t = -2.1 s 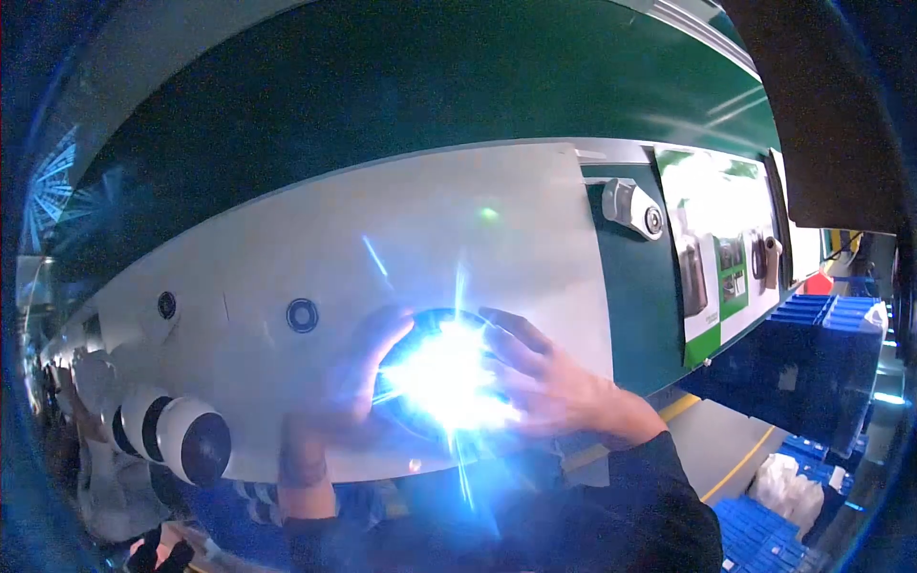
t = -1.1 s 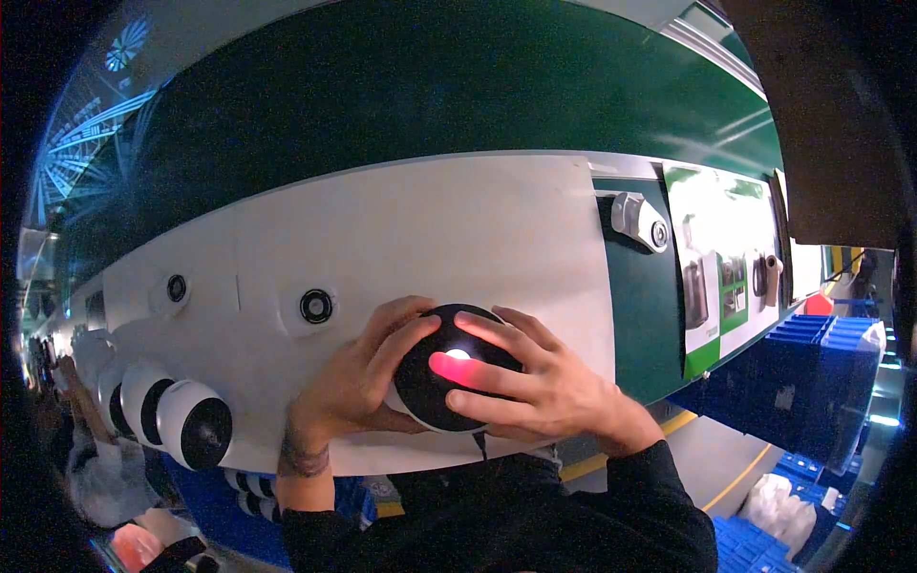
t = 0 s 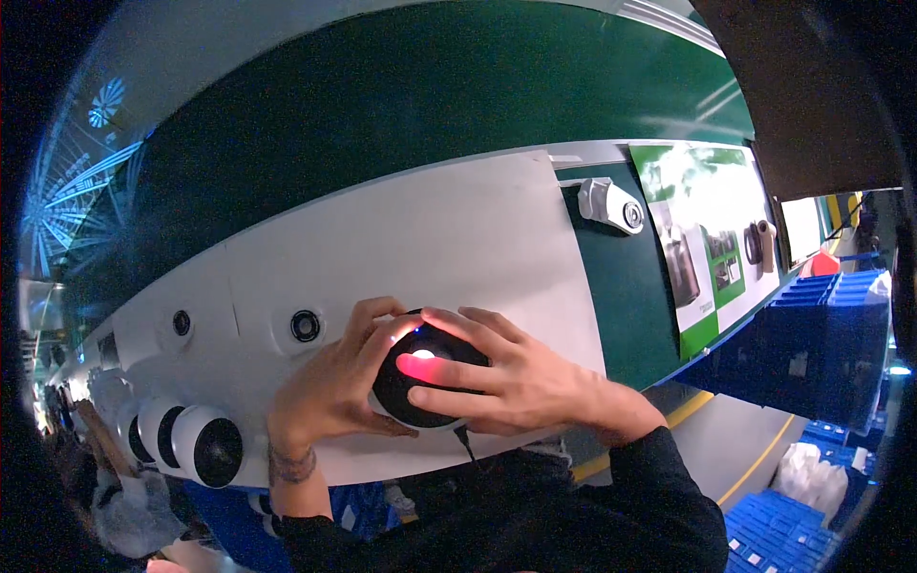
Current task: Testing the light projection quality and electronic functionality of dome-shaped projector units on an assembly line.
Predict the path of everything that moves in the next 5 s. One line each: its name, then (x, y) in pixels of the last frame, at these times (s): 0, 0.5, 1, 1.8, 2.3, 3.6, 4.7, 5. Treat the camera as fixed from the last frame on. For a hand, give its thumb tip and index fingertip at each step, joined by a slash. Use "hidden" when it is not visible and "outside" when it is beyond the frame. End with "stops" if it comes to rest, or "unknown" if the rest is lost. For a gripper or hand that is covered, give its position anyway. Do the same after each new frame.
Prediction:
white dome projector with black face: (430, 370) (430, 370) (431, 362) (467, 329) (436, 368) (429, 363) (429, 351) (427, 352)
white slide tray with round disc: hidden hidden hidden (358, 401) (355, 411) (358, 425) hidden hidden
black power cable: (468, 448) (468, 448) (468, 448) (468, 448) (468, 448) (474, 453) (453, 442) (444, 444)
left hand: (418, 435)/(421, 316) (417, 433)/(405, 304) (312, 358)/(273, 319) (369, 395)/(359, 378) (328, 432)/(320, 421) (444, 408)/(364, 330) (419, 373)/(384, 327) (414, 373)/(381, 324)
right hand: (466, 412)/(407, 398) (474, 410)/(414, 396) (481, 411)/(422, 383) (511, 359)/(461, 312) (481, 397)/(419, 304) (460, 407)/(433, 276) (417, 295)/(403, 288) (417, 303)/(402, 304)

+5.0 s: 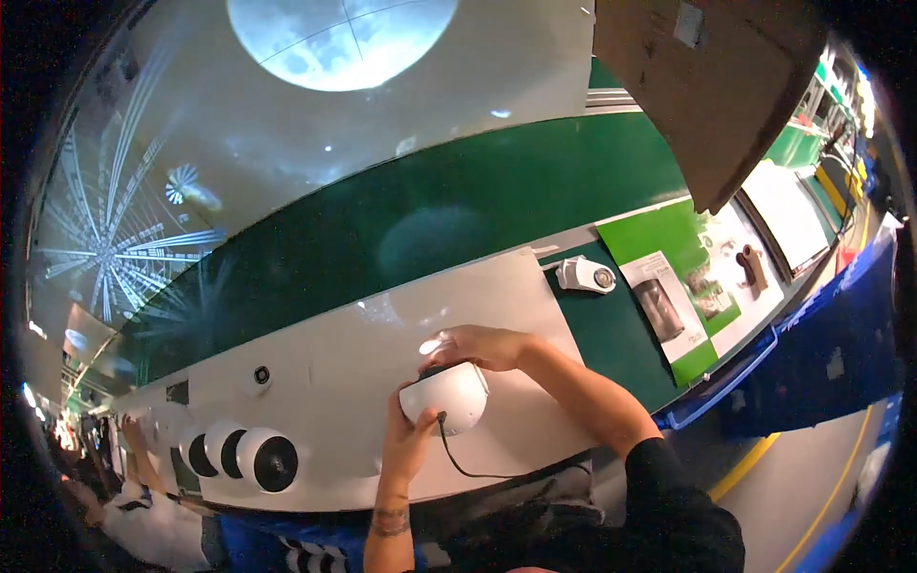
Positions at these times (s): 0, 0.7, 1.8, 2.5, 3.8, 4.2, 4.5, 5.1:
black power cable: (456, 464) (455, 465) (455, 466) (456, 466) (460, 464) (466, 462) (471, 460) (494, 443)
left hand: (432, 406)/(414, 382) (432, 408)/(413, 382) (433, 408)/(414, 382) (434, 411)/(415, 383) (435, 403)/(420, 387) (438, 402)/(419, 388) (441, 402)/(420, 386) (458, 408)/(411, 373)
right hand: (436, 360)/(429, 367) (432, 361)/(423, 364) (434, 368)/(437, 373) (436, 363)/(423, 365) (469, 373)/(459, 368) (472, 368)/(464, 369) (473, 369)/(466, 368) (493, 372)/(473, 343)

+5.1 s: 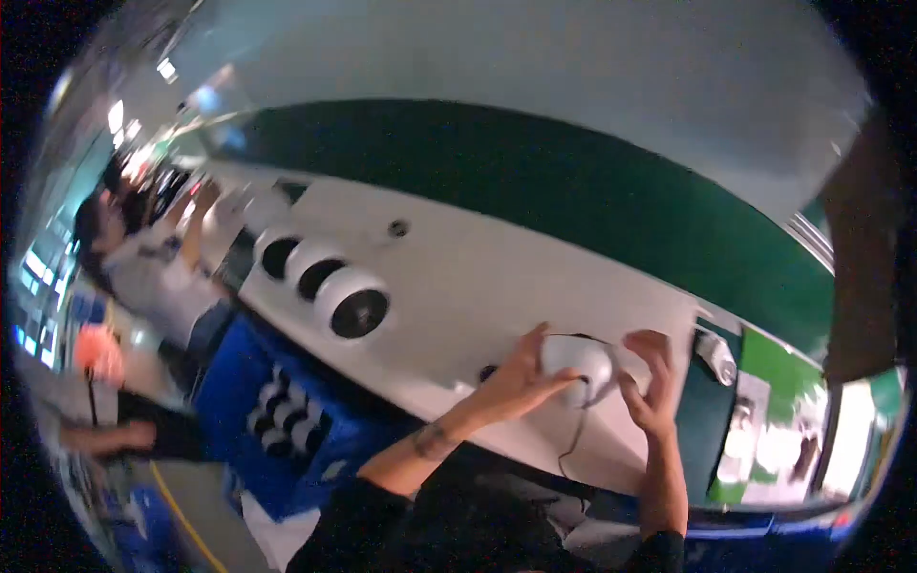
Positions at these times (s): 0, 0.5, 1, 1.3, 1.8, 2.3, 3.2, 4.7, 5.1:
white dome projector with black face: (576, 368) (565, 372) (578, 300) (552, 200) (421, 158) stops
white dome projector with black face: (352, 302) (352, 302) (352, 302) (352, 302) (352, 302) (357, 308) (576, 352) (603, 355) (576, 360)
black power cable: (575, 437) (568, 439) (575, 453) (545, 442) (555, 441) (581, 443) (554, 461) (636, 418) (584, 427)
left hand: (571, 387)/(547, 327) (576, 409)/(581, 324) (570, 349)/(575, 261) (552, 222)/(538, 162) (417, 317)/(394, 296) (356, 323)/(321, 283) (550, 395)/(570, 317) (560, 386)/(585, 320) (539, 400)/(566, 317)
right hand: (621, 379)/(627, 343) (588, 378)/(589, 374) (565, 405)/(566, 398) (541, 402)/(541, 391) (548, 396)/(545, 382) (570, 376)/(567, 366) (549, 425)/(554, 398) (591, 370)/(639, 308) (574, 412)/(604, 343)

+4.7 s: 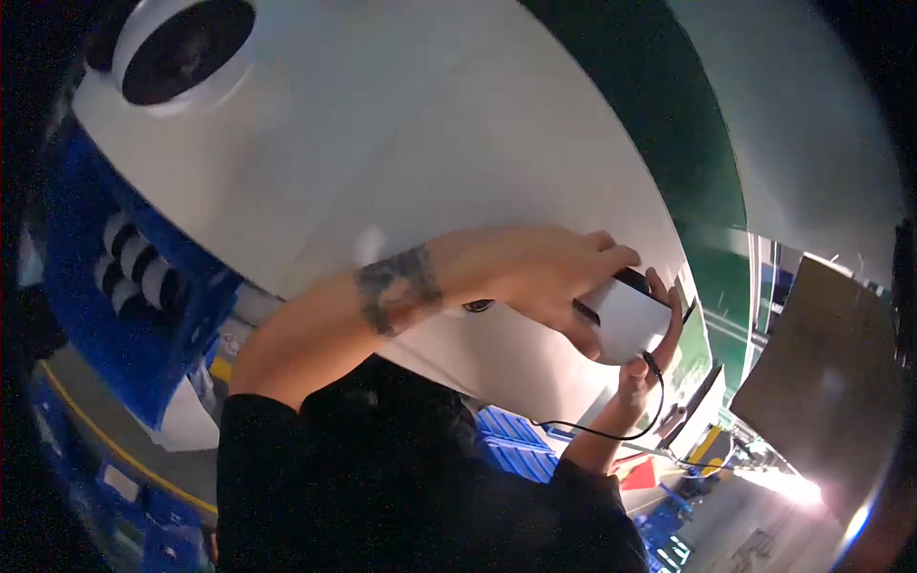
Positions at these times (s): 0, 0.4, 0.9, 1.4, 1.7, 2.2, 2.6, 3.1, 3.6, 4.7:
white dome projector with black face: (626, 317) (584, 305) (562, 290) (575, 291) (586, 297) (568, 284) (559, 278) (559, 270) (588, 282) (591, 288)
white slide tray with round disc: (476, 305) (476, 305) (476, 305) (476, 305) (476, 305) (476, 305) (476, 305) (476, 305) (476, 305) (504, 269)
black power cable: (648, 421) (586, 398) (533, 384) (545, 384) (577, 397) (543, 376) (530, 367) (514, 355) (539, 385) (553, 389)
left hand: (586, 353)/(628, 267) (542, 347)/(599, 241) (505, 321)/(564, 225) (519, 320)/(585, 227) (527, 337)/(601, 221) (543, 315)/(553, 228) (510, 304)/(581, 229) (530, 286)/(509, 230) (534, 324)/(596, 230) (481, 300)/(522, 224)
right hand: (639, 366)/(672, 277) (576, 373)/(632, 303) (557, 351)/(628, 306) (575, 341)/(653, 297) (591, 339)/(624, 336) (554, 326)/(643, 290) (534, 335)/(615, 306) (556, 321)/(632, 281) (545, 329)/(645, 309) (557, 333)/(647, 296)

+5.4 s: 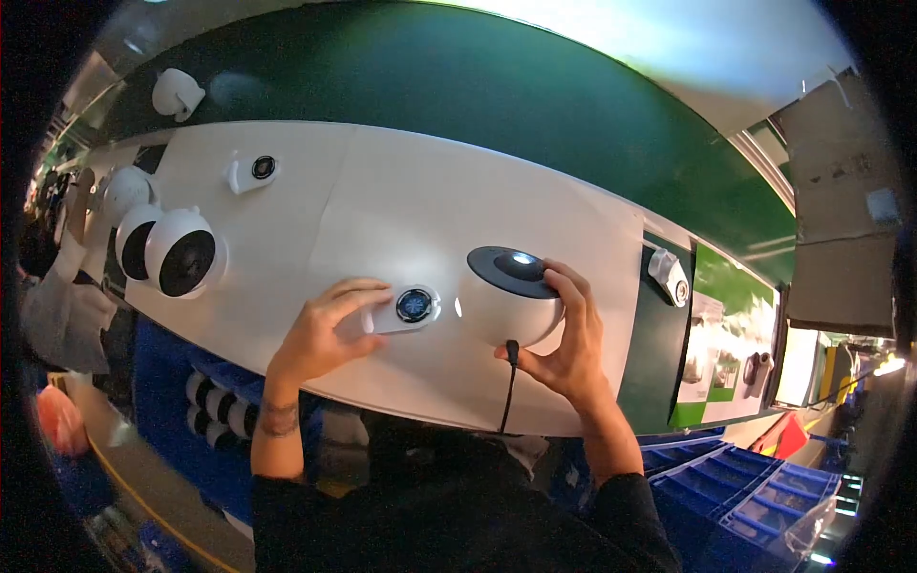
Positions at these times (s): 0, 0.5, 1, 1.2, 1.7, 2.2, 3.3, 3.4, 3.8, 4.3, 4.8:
white dome projector with black face: (513, 295) (496, 295) (498, 291) (501, 292) (495, 295) (485, 295) (486, 293) (489, 294) (492, 296) (477, 290) (481, 285)
black power cable: (509, 395) (487, 395) (487, 403) (484, 401) (479, 392) (462, 389) (455, 388) (457, 388) (459, 390) (433, 375) (484, 412)
left hand: (386, 343)/(389, 295) (464, 320)/(441, 249) (477, 328)/(471, 244) (479, 326)/(477, 247) (473, 313)/(476, 258) (462, 310)/(472, 253) (463, 311)/(473, 250) (461, 308)/(471, 251) (465, 313)/(474, 250) (461, 292)/(463, 239) (488, 282)/(485, 230)
right hand: (493, 347)/(551, 269) (490, 346)/(543, 271) (494, 346)/(543, 266) (540, 315)/(540, 260) (506, 262)/(496, 233) (502, 265)/(489, 228) (502, 265)/(488, 222) (509, 264)/(494, 221) (513, 258)/(494, 217) (494, 258)/(479, 224) (489, 246)/(479, 222)

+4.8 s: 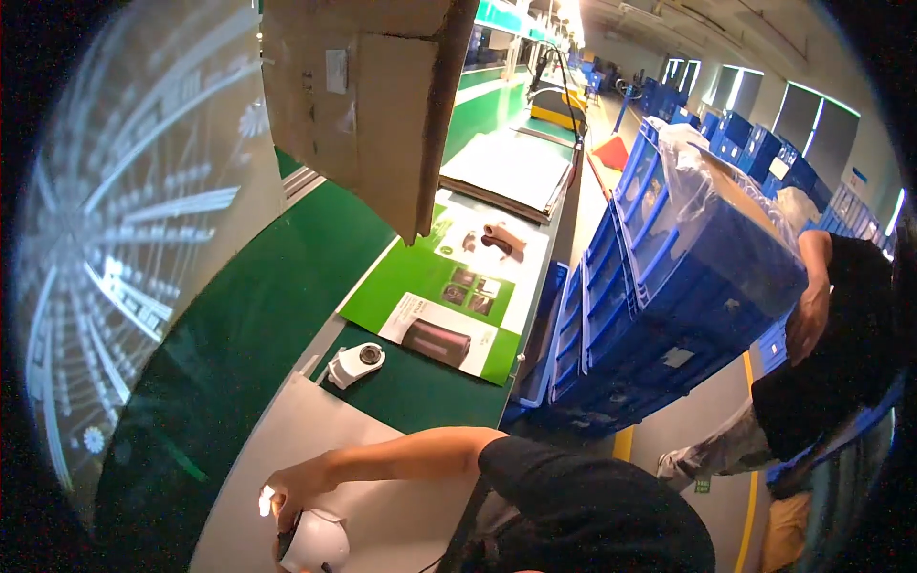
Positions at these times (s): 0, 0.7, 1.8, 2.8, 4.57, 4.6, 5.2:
black power cable: (427, 566) outside outside outside outside outside outside
left hand: (305, 543)/(278, 516) (324, 571)/(295, 532) (320, 570)/(297, 535) (320, 570)/(301, 537) stops
right hand: (279, 534)/(267, 524) (298, 526)/(270, 512) (296, 527)/(274, 516) stops

